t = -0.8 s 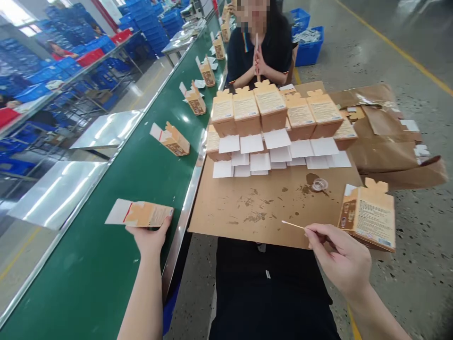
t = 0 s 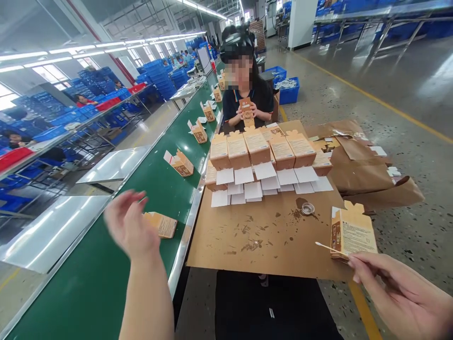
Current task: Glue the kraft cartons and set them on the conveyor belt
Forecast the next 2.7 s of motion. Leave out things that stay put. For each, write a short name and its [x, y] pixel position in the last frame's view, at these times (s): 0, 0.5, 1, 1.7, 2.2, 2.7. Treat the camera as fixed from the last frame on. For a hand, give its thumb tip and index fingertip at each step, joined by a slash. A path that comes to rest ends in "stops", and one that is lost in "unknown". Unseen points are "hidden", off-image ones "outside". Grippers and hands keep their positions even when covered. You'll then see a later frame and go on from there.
kraft carton with white flap: [219, 151] [214, 151] [207, 161] [205, 232] [214, 224] hidden
cotton glue swab: [316, 241] [333, 233] [318, 202] [311, 208] [246, 249] [265, 254]
left hand: [140, 201]/[134, 194] [208, 147]/[205, 149] [212, 167]/[197, 152] [201, 242]/[203, 224] [223, 231]/[209, 225] unknown

